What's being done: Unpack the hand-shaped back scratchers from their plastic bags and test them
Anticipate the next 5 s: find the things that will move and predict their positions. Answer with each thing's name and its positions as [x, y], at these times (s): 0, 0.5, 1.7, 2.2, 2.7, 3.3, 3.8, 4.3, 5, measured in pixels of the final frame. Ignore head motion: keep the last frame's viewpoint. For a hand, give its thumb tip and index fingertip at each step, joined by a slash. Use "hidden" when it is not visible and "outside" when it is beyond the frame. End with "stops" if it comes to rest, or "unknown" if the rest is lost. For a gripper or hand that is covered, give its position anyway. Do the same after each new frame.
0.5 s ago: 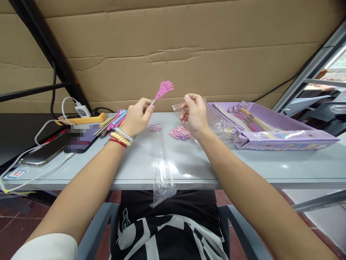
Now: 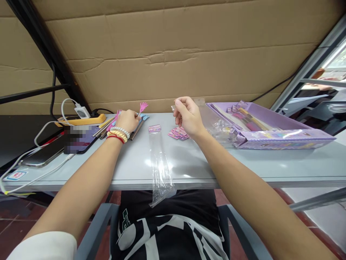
clear plastic bag: [161, 166] [161, 166] [161, 167] [162, 176] [189, 181] [188, 181] [192, 178] [173, 180] [147, 180]
pink-purple label card: [155, 129] [155, 129] [157, 128] [159, 132] [163, 133] [163, 129] [163, 131] [162, 127] [164, 127]
left hand: [139, 118]/[137, 121] [141, 123]/[138, 124] [158, 130]/[155, 130] [158, 132]/[157, 130] [163, 127]/[162, 131] [161, 119]/[163, 116] [164, 119]/[165, 117] [170, 121]/[169, 119] [166, 132]/[169, 121]
right hand: [173, 98]/[176, 104] [169, 104]/[172, 111] [161, 129]/[165, 132] [162, 131]/[166, 133] [165, 132]/[164, 129] [165, 132]/[161, 127] [165, 132]/[163, 127] [165, 130]/[168, 131] [167, 126]/[167, 130]

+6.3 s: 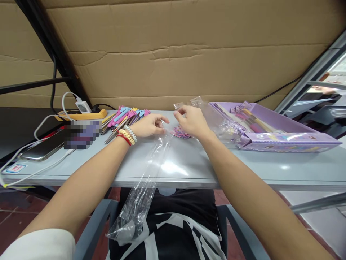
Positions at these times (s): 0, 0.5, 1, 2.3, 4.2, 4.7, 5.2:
clear plastic bag: [146, 182] [152, 179] [170, 135] [218, 123] hidden hidden hidden
left hand: [166, 134]/[168, 126] [168, 123]/[167, 116] [138, 105]/[137, 97] [160, 120]/[159, 113] [162, 124]/[161, 122] stops
right hand: [175, 113]/[176, 118] [168, 125]/[168, 114] [158, 140]/[165, 117] [208, 116]/[214, 112] [233, 129]/[236, 127] [235, 128]/[236, 130] [252, 127]/[260, 129]

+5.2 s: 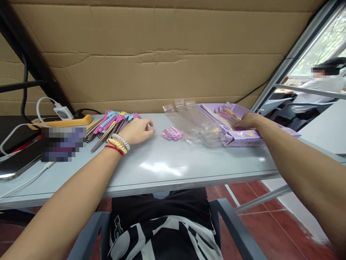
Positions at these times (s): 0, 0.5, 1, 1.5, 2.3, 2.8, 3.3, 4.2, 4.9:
yellow hand-shaped back scratcher: hidden hidden hidden [228, 98] [151, 116] [143, 114] [131, 107] stops
clear plastic bag: hidden hidden hidden [227, 98] [147, 113] [139, 111] [129, 106] stops
pink-purple label card: hidden hidden hidden [208, 87] [132, 100] [122, 95] [98, 89] [95, 90] [94, 90]
yellow handle sleeve: hidden hidden hidden [234, 101] [158, 122] [153, 121] [147, 116] [146, 116] [146, 114]
left hand: [154, 130]/[152, 128] [153, 130]/[151, 128] [154, 131]/[152, 128] [155, 131]/[152, 129] [152, 113]/[154, 121] [149, 113]/[149, 117] [137, 105]/[135, 109] [135, 102]/[133, 108] [135, 101]/[134, 107]

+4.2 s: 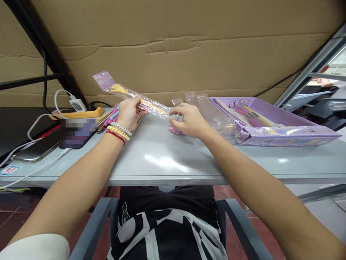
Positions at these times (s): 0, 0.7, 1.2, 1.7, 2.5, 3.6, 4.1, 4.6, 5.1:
yellow hand-shaped back scratcher: [137, 100] [137, 99] [142, 99] [145, 98] [163, 92] [217, 123] [223, 104] [205, 113] [208, 109]
clear plastic bag: [134, 97] [134, 97] [138, 97] [141, 97] [146, 95] [142, 174] [153, 167] [153, 177] [146, 181]
pink-purple label card: [103, 80] [103, 80] [111, 84] [112, 87] [108, 94] [155, 109] [163, 113] [170, 120] [173, 123]
yellow handle sleeve: [154, 108] [153, 106] [156, 105] [159, 103] [180, 90] [215, 101] [195, 103] [173, 118] [177, 117]
left hand: [143, 94]/[140, 100] [142, 92]/[142, 99] [144, 91]/[145, 100] [141, 86]/[145, 97] [110, 92]/[112, 94] [159, 109]/[155, 112] [161, 120]/[161, 119] [168, 122]/[168, 129] [169, 125]/[167, 131]
right hand: [173, 120]/[169, 117] [171, 115]/[169, 115] [165, 113]/[168, 109] [173, 108]/[173, 110] [192, 88]/[194, 91] [214, 73]/[211, 83] [191, 105]/[185, 106] [171, 122]/[171, 119] [180, 115]/[176, 118]

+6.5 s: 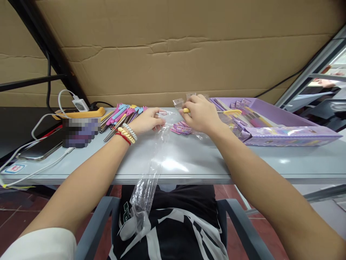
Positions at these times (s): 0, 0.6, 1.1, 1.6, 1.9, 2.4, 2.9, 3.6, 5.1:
yellow hand-shaped back scratcher: [216, 112] [209, 114] [210, 121] [261, 91] [245, 90] [196, 87] [151, 129] [172, 118] [212, 97]
clear plastic bag: [149, 176] [162, 177] [166, 122] [211, 77] hidden hidden hidden hidden hidden
yellow handle sleeve: [186, 110] [182, 113] [174, 126] [215, 79] [215, 80] [217, 88] [150, 146] [154, 131] [165, 118]
left hand: [166, 123]/[167, 119] [166, 117]/[165, 120] [145, 100]/[143, 99] [145, 93]/[142, 95] [151, 98]/[148, 99] [160, 98]/[161, 109] [161, 98]/[158, 114] [178, 125]/[168, 129] [173, 118]/[165, 125]
right hand: [182, 111]/[183, 112] [175, 116]/[177, 113] [171, 134]/[174, 124] [206, 93]/[214, 87] unknown

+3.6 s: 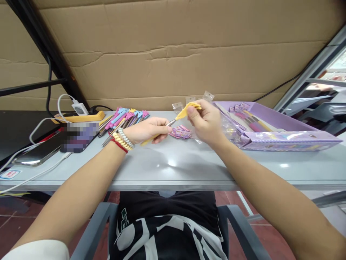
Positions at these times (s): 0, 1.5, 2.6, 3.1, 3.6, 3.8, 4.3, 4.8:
yellow hand-shaped back scratcher: [170, 123] [211, 102] [215, 89] [232, 87] [236, 82] [244, 81] [287, 76] [248, 69]
yellow handle sleeve: [153, 136] [164, 122] [173, 127] [172, 125] [174, 127] [174, 127] [158, 130] [146, 118]
left hand: [176, 130]/[166, 134] [172, 122]/[164, 129] [187, 130]/[177, 133] [191, 129]/[166, 132] [190, 135]/[175, 135] [192, 134]/[175, 136] [176, 139]/[153, 134] [157, 110]/[152, 110]
right hand: [185, 106]/[186, 113] [196, 100]/[195, 103] [171, 104]/[193, 110] [179, 97]/[201, 107] [175, 108]/[197, 114] [174, 106]/[200, 113] [239, 66]/[247, 100] [226, 68]/[217, 97]

